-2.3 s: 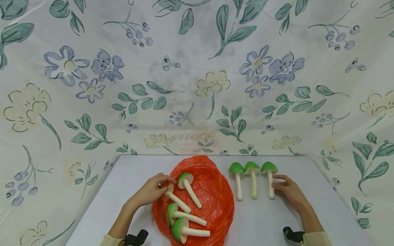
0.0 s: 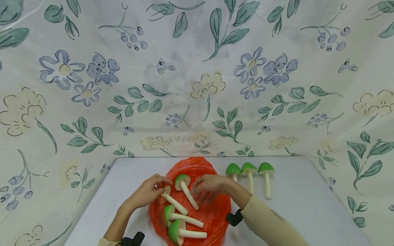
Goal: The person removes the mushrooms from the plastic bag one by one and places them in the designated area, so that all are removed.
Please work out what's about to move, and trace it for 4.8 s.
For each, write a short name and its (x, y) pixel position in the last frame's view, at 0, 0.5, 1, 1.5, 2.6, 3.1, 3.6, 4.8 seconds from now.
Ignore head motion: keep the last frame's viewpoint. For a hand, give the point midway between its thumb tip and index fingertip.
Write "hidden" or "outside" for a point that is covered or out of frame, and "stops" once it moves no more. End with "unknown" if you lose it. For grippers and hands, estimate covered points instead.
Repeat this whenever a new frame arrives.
green-capped toy mushroom: (185, 189) (185, 189) (184, 189) (184, 189) (187, 186) (187, 184) (189, 183) (198, 170)
right hand: (183, 191) (179, 185) (179, 191) (176, 191) (179, 189) (180, 187) (183, 186) (193, 175)

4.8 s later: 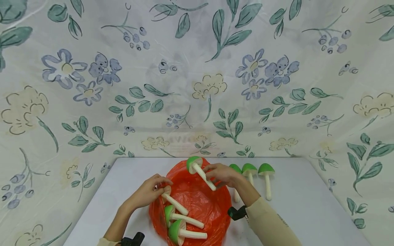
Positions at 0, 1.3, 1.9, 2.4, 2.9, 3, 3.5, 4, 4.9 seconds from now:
green-capped toy mushroom: (199, 170) (210, 166) (215, 164) (224, 164) (235, 161) (237, 160) (247, 159) (258, 159) (277, 162)
right hand: (194, 175) (205, 173) (210, 172) (218, 171) (229, 168) (231, 167) (240, 164) (250, 164) (267, 169)

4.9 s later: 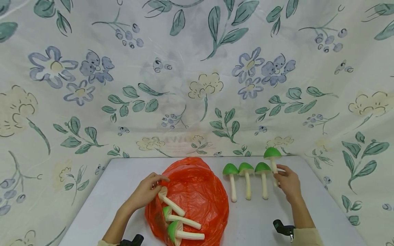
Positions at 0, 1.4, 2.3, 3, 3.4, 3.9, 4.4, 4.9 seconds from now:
green-capped toy mushroom: (273, 161) (279, 173) stops
right hand: (264, 169) (272, 178) (270, 181) (270, 183) (270, 183) (271, 183) (274, 176) (261, 161)

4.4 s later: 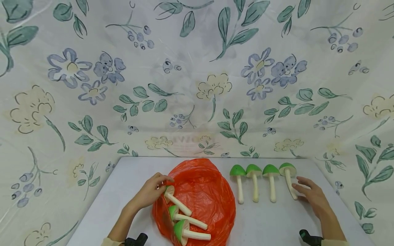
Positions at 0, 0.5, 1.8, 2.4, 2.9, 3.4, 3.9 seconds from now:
right hand: (283, 179) (269, 163) (195, 206) (192, 227) (191, 232) stops

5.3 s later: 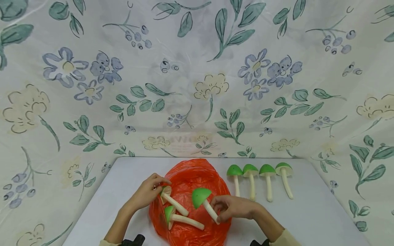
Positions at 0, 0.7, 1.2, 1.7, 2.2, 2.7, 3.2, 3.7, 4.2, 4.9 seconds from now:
green-capped toy mushroom: (205, 204) (231, 196) (241, 199) (249, 203) stops
right hand: (204, 214) (225, 208) (237, 210) (242, 216) (243, 218) (244, 216) (239, 212) (227, 207) (205, 195) (182, 184)

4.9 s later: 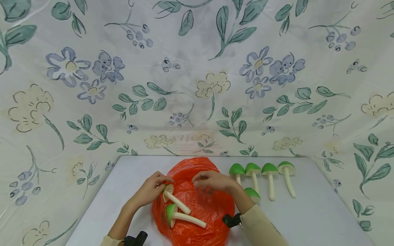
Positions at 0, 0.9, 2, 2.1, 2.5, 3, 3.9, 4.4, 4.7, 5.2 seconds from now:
green-capped toy mushroom: (172, 197) (172, 197) (174, 195) (174, 194) (175, 194) (177, 194) (191, 186) (198, 184) (206, 181) (221, 183)
right hand: (184, 183) (170, 191) (168, 197) (168, 196) (170, 196) (176, 197) (189, 189) (195, 187) (203, 184) (219, 187)

